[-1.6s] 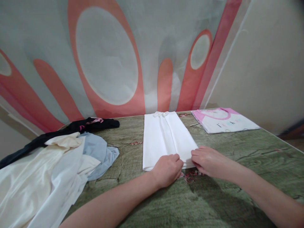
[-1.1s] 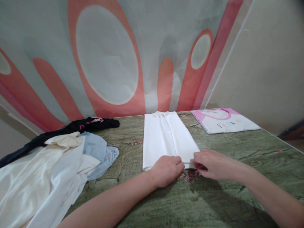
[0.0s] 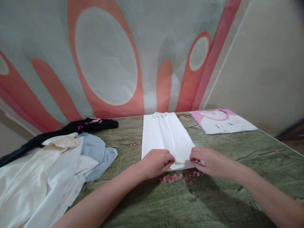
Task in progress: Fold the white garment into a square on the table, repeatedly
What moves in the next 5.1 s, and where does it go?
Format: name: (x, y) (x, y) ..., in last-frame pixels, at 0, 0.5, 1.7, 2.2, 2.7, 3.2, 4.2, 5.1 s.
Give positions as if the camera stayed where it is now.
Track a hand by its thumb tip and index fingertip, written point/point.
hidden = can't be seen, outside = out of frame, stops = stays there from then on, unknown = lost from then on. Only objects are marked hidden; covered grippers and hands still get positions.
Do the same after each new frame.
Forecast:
left hand: (172, 165)/(173, 166) (152, 171)/(152, 165) (141, 161)/(138, 160) (140, 161)/(138, 160) (142, 162)/(136, 159) (142, 166)/(144, 165) (142, 169)/(143, 168) (176, 175)/(181, 161)
right hand: (196, 162)/(193, 165) (181, 173)/(180, 175) (145, 171)/(147, 174) (146, 171)/(146, 171) (144, 173)/(145, 174) (165, 166)/(162, 168) (165, 165)/(163, 166) (189, 147)/(185, 140)

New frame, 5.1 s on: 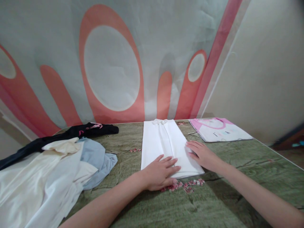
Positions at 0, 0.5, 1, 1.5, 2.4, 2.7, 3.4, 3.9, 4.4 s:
white garment: (165, 145) (165, 145) (165, 146) (165, 144) (168, 147) (170, 154) (170, 146) (168, 142) (168, 142)
left hand: (177, 182)/(182, 168) (172, 188)/(172, 158) unknown
right hand: (189, 154)/(185, 147) (191, 176)/(182, 162) (201, 174)/(188, 169) (199, 165)/(189, 167) (202, 167)/(195, 167) (211, 181)/(203, 183) (205, 154)/(200, 155) (184, 137)/(181, 135) (184, 136)/(182, 132)

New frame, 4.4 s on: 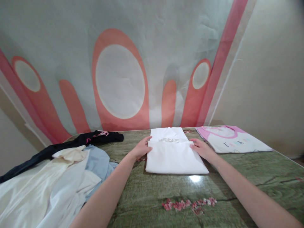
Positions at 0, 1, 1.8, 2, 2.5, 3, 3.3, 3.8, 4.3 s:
left hand: (152, 150)/(152, 138) (170, 172)/(174, 160) (169, 172)/(168, 156) (177, 189)/(174, 163) (178, 195)/(176, 168) (173, 185)/(172, 166) (173, 187)/(172, 166) (172, 184)/(171, 165) unknown
right hand: (190, 145)/(189, 141) (191, 141)/(188, 144) (181, 159)/(180, 159) (180, 163)/(177, 157) (179, 163)/(176, 156) (181, 159)/(179, 156) (179, 168)/(171, 157) (180, 176)/(174, 161) (191, 166)/(182, 171)

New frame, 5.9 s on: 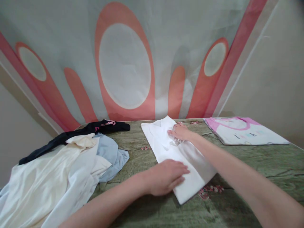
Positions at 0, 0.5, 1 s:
left hand: (185, 180)/(190, 173) (163, 152)/(165, 145) (165, 153)/(165, 144)

